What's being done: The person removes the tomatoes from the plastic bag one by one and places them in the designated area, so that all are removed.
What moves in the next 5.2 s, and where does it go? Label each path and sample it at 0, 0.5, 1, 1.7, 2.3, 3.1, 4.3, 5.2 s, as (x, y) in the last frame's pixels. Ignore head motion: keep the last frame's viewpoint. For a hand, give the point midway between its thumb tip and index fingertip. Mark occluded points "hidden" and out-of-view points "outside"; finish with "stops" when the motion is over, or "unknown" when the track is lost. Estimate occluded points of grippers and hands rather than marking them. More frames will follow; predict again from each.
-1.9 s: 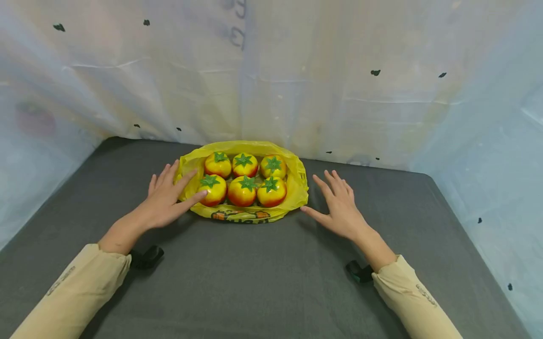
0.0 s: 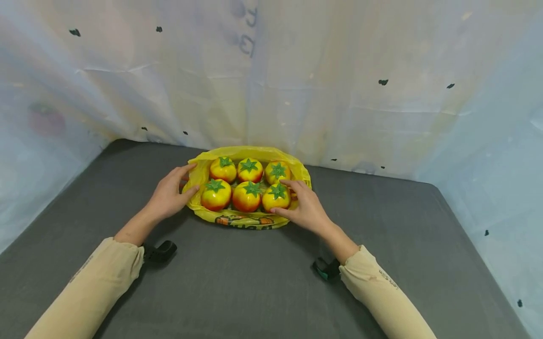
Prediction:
yellow-red tomato: (277, 198) (282, 194) (302, 182) (327, 174) (333, 180) stops
right hand: (272, 196) (279, 193) (300, 181) (325, 172) (331, 176) (325, 162) (274, 170) (275, 171)

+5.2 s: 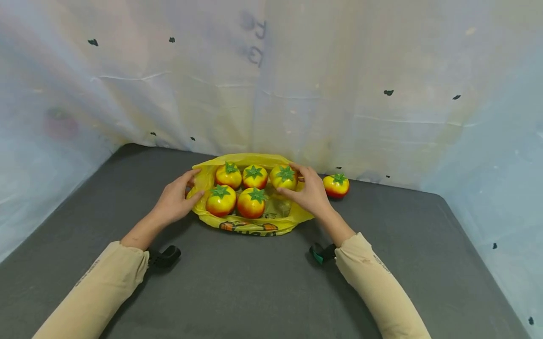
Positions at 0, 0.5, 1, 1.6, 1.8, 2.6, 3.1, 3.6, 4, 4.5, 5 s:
yellowish tomato: (283, 178) (302, 181) (323, 189) (349, 202) (355, 204) (372, 195) stops
right hand: (280, 177) (299, 180) (319, 189) (346, 201) (353, 203) (371, 193) (372, 190) (371, 189) (369, 186) (355, 184) (335, 188)

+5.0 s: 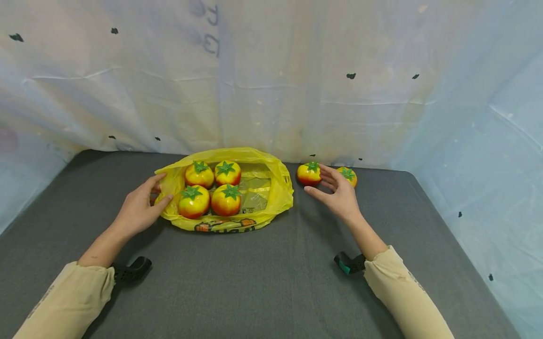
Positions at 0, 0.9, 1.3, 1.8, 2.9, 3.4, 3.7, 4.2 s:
right hand: (310, 177) (279, 183) (265, 185) (247, 188) (223, 195) (223, 196) (224, 195) (232, 196)

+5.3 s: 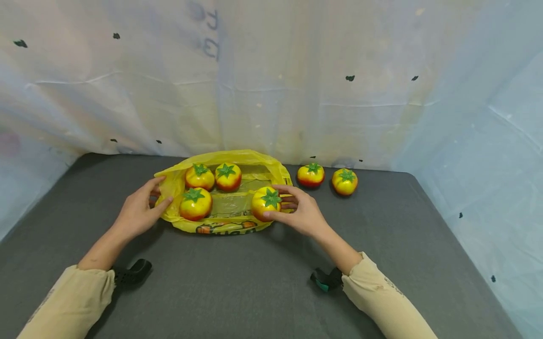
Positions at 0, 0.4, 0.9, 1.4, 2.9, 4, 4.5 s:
yellow-red tomato: (266, 203) (279, 201) (296, 200) (309, 203) (352, 206) (372, 199) (376, 193)
right hand: (265, 201) (278, 198) (295, 198) (310, 201) (354, 201) (375, 193) (378, 185)

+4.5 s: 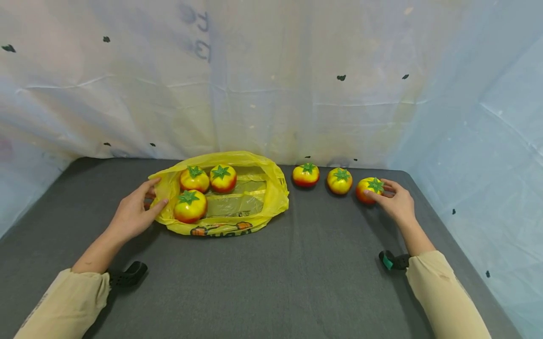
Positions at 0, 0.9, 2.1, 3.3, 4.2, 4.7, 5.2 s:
right hand: (372, 184) (375, 176) (377, 177) (330, 182) (288, 181) (268, 173) (251, 173)

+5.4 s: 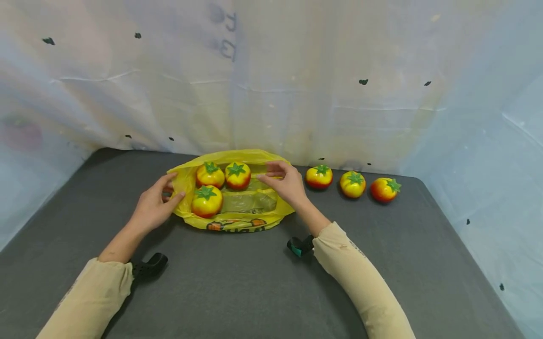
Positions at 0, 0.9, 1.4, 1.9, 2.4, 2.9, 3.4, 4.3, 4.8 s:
yellow-red tomato: (238, 175) (237, 174) (237, 174) (238, 174) (245, 177) (260, 175) (278, 176) (309, 189) (316, 196)
right hand: (259, 171) (236, 171) (235, 173) (237, 172) (244, 175) (261, 174) (280, 175) (310, 187) (317, 196)

